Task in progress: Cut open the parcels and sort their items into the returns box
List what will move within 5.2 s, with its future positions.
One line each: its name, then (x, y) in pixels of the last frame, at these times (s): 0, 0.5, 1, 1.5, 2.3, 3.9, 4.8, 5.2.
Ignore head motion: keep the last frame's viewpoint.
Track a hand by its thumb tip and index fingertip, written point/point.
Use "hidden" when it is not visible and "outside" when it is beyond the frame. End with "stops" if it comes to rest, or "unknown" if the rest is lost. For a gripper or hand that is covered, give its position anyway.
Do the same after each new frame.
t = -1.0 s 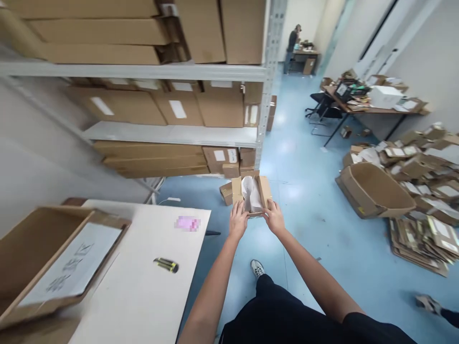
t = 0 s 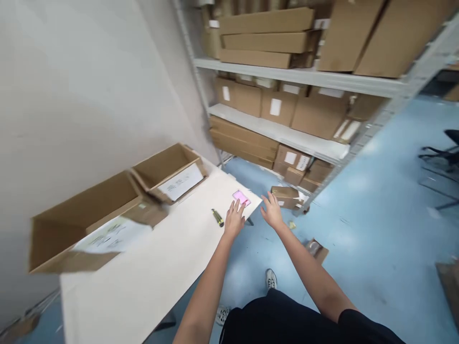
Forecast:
small taped cardboard parcel with white label: hidden hidden hidden hidden hidden (148, 259) (174, 239) (178, 238)
left hand: (241, 218)/(246, 204) (91, 323)/(84, 304) outside unknown
right hand: (263, 208)/(261, 196) (112, 289)/(98, 275) outside unknown

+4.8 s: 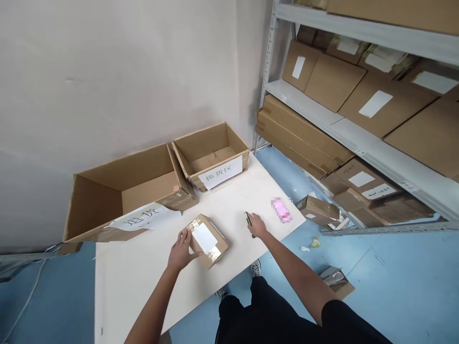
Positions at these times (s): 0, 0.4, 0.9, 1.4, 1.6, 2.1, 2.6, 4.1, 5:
black and yellow utility knife: (250, 223) (246, 221) (199, 233) (195, 237) (199, 241) (216, 252) (236, 243) (237, 247) (217, 216)
left hand: (198, 252)/(190, 231) (205, 255)/(196, 233) (208, 257)/(199, 232) (209, 255)/(198, 233) (210, 254)/(199, 233) (208, 254)/(200, 232) (208, 255)/(200, 233) (212, 255)/(208, 236) (206, 262)/(208, 247)
right hand: (249, 225)/(247, 214) (248, 225)/(248, 220) (205, 237)/(199, 227) (205, 245)/(199, 229) (207, 253)/(201, 232) (224, 265)/(217, 251) (237, 249)/(236, 234) (231, 241)/(237, 246) (212, 221)/(219, 218)

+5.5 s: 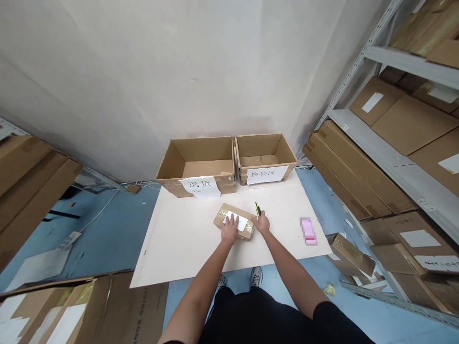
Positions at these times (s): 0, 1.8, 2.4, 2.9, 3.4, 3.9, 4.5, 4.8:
small taped cardboard parcel with white label: (235, 222) (234, 225) (208, 230) (216, 226) (208, 228) (217, 232) stops
black and yellow utility knife: (258, 210) hidden (234, 234) (231, 235) (220, 232) (216, 215) (216, 221) (218, 227)
left hand: (241, 239)/(238, 217) (235, 240)/(232, 231) (203, 238)/(201, 227) (212, 239)/(211, 227) (200, 240)/(204, 215) (214, 248)/(211, 220) stops

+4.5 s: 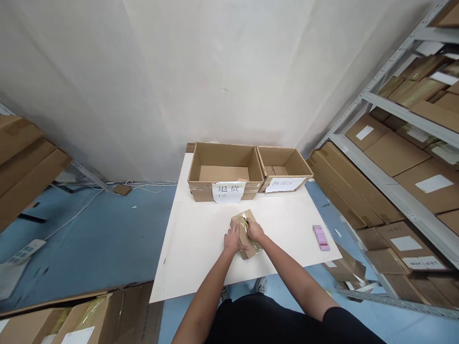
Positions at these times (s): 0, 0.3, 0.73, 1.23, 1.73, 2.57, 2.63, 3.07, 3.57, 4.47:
small taped cardboard parcel with white label: (247, 235) (247, 234) (248, 233) (253, 228) (254, 227) (254, 226) (255, 225) (255, 226) (266, 229) (262, 227)
black and yellow utility knife: (247, 225) (249, 230) (260, 246) (276, 239) (276, 222) (283, 241) (284, 241) (273, 220) (280, 236) (289, 235)
left hand: (246, 250)/(240, 223) (247, 249)/(240, 224) (248, 248)/(241, 223) (258, 241)/(245, 224) (258, 237)/(251, 227) (260, 235)/(258, 223) (261, 234)/(259, 222) (254, 227)/(245, 220) (257, 245)/(271, 231) (271, 238)/(262, 225)
right hand: (247, 230)/(245, 220) (248, 243)/(248, 227) (264, 259)/(258, 249) (270, 237)/(278, 230) (272, 219)/(273, 218) (277, 233)/(280, 240) (279, 231)/(280, 239) (266, 221)/(270, 222) (274, 234)/(279, 234) (283, 226)/(285, 235)

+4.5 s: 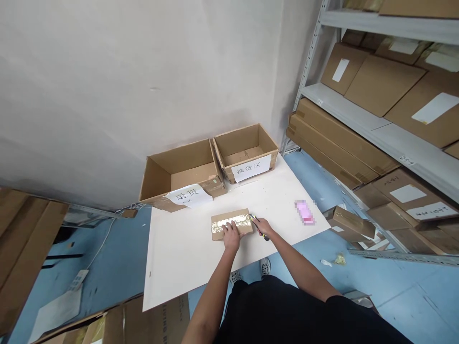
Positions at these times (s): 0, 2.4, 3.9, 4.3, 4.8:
small taped cardboard parcel with white label: (232, 224) (227, 235) (215, 236) (211, 235) (196, 240)
black and yellow utility knife: (259, 226) (272, 224) stops
item wrapped in white paper: hidden (233, 229) (233, 229) (233, 229) (221, 233)
left hand: (243, 232)/(233, 221) (212, 238)/(216, 240) unknown
right hand: (252, 218)/(255, 226) (224, 228)/(233, 213) (221, 235)/(218, 234) (215, 229)/(206, 216) (198, 246)/(193, 235)

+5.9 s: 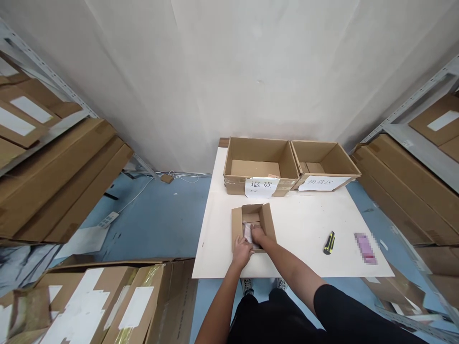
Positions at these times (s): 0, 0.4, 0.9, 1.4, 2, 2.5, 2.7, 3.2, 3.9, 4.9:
small taped cardboard parcel with white label: (252, 227) (254, 228) (253, 227) (243, 225) (228, 228) stops
item wrapped in white paper: (250, 232) (251, 235) (249, 232) (265, 218) (267, 229) (270, 230) (270, 230) (268, 231) (276, 232) (274, 228)
left hand: (254, 251)/(254, 252) (255, 252)/(255, 251) (254, 251)/(254, 251) (241, 248)/(240, 249) (254, 247)/(260, 239) (263, 252)/(267, 235) (264, 253)/(266, 235) (263, 256)/(266, 240) (254, 252)/(257, 239) (254, 254)/(256, 239)
right hand: (250, 239)/(249, 227) (252, 236)/(249, 228) (253, 229)/(249, 225) (278, 217)/(277, 214) (277, 239)/(278, 225) (269, 237)/(271, 226) (274, 235)/(271, 231) (270, 236)/(271, 231) (293, 235)/(294, 230) (278, 229)/(277, 226)

